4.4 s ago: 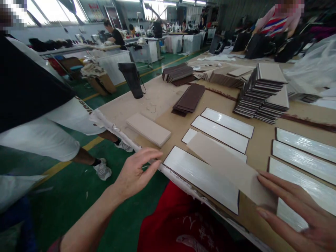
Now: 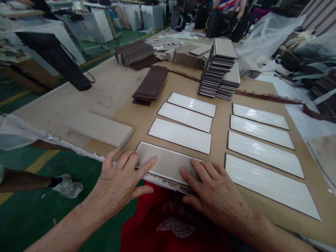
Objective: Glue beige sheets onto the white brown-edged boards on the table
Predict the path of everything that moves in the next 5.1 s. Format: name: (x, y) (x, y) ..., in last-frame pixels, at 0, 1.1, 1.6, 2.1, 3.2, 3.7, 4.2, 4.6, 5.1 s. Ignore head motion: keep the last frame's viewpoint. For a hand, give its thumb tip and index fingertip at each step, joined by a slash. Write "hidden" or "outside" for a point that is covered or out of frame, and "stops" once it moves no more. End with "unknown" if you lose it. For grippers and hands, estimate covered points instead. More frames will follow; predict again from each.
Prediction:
beige rectangular sheet: (168, 165) (171, 178) (333, 133) hidden (237, 67) (239, 70) stops
white brown-edged board: (168, 166) (172, 180) outside hidden (239, 67) (248, 63) hidden hidden hidden
left hand: (148, 184)/(154, 159) (144, 177)/(153, 164) unknown
right hand: (184, 197)/(182, 170) (204, 203)/(191, 186) outside (272, 59)/(268, 64) (237, 79)/(238, 81) (172, 98)/(162, 86) (161, 96)/(154, 84) (172, 71)/(169, 47) (206, 102)/(199, 92)

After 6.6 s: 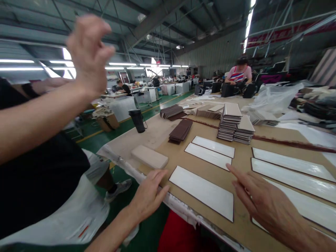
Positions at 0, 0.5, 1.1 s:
beige rectangular sheet: (150, 155) (153, 158) (157, 149)
left hand: (167, 186)/(167, 172) (148, 166)/(160, 151) (159, 160)/(166, 143)
right hand: (236, 188)/(226, 170) (232, 201)/(221, 191) (230, 205)/(219, 188)

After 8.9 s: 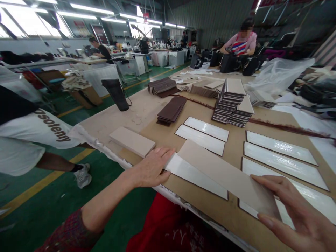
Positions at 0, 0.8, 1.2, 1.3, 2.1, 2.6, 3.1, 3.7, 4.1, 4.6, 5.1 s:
beige rectangular sheet: (223, 174) (195, 173) (196, 175) (196, 175) (194, 174) stops
left hand: (169, 171)/(177, 152) (163, 176)/(167, 150) (163, 174)/(167, 151) (163, 173)/(167, 151) (163, 173)/(167, 152) (164, 172)/(171, 160) (165, 174)/(170, 160) (164, 174)/(169, 161) (164, 174)/(170, 161) (165, 174)/(170, 164) (177, 198)/(180, 169)
right hand: (255, 208)/(250, 181) (222, 187)/(216, 166) (220, 188)/(216, 169) (220, 188)/(216, 169) (218, 189)/(214, 170) (217, 190)/(212, 169) (217, 195)/(213, 170) (218, 194)/(212, 170) (217, 191)/(212, 170) (216, 193)/(211, 174) (210, 201)/(206, 180)

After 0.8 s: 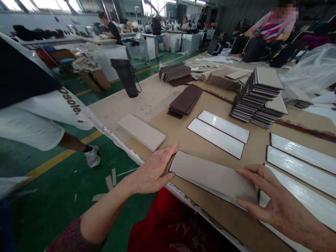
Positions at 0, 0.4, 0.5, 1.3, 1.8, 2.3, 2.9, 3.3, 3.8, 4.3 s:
beige rectangular sheet: (211, 176) (210, 178) (210, 178) (208, 177) (204, 175) stops
left hand: (174, 174)/(180, 147) (174, 171)/(179, 148) (173, 171)/(179, 148) (173, 171)/(180, 149) (175, 170)/(183, 157) (176, 171)/(182, 158) (174, 171)/(180, 158) (174, 171)/(181, 158) (175, 171)/(180, 161) (186, 199)/(191, 168)
right hand: (241, 196)/(235, 172) (237, 197)/(234, 174) (237, 197)/(233, 174) (234, 197)/(230, 174) (233, 198)/(229, 174) (233, 204)/(230, 174) (234, 203)/(229, 175) (234, 200)/(229, 175) (232, 201)/(227, 178) (224, 209)/(221, 184)

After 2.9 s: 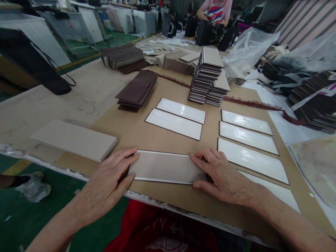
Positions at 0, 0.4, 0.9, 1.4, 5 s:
beige rectangular sheet: (166, 167) (165, 167) (165, 167) (169, 167) (226, 76)
white brown-edged board: (166, 169) (166, 169) (166, 169) (166, 169) (227, 77)
left hand: (133, 175)/(139, 157) (133, 175)/(140, 158) (133, 175)/(140, 160) (152, 199)/(153, 165) (153, 165)/(156, 144)
right hand: (196, 183)/(190, 158) (196, 180)/(190, 158) (195, 182)/(189, 162) (188, 192)/(184, 170) (224, 92)/(219, 88)

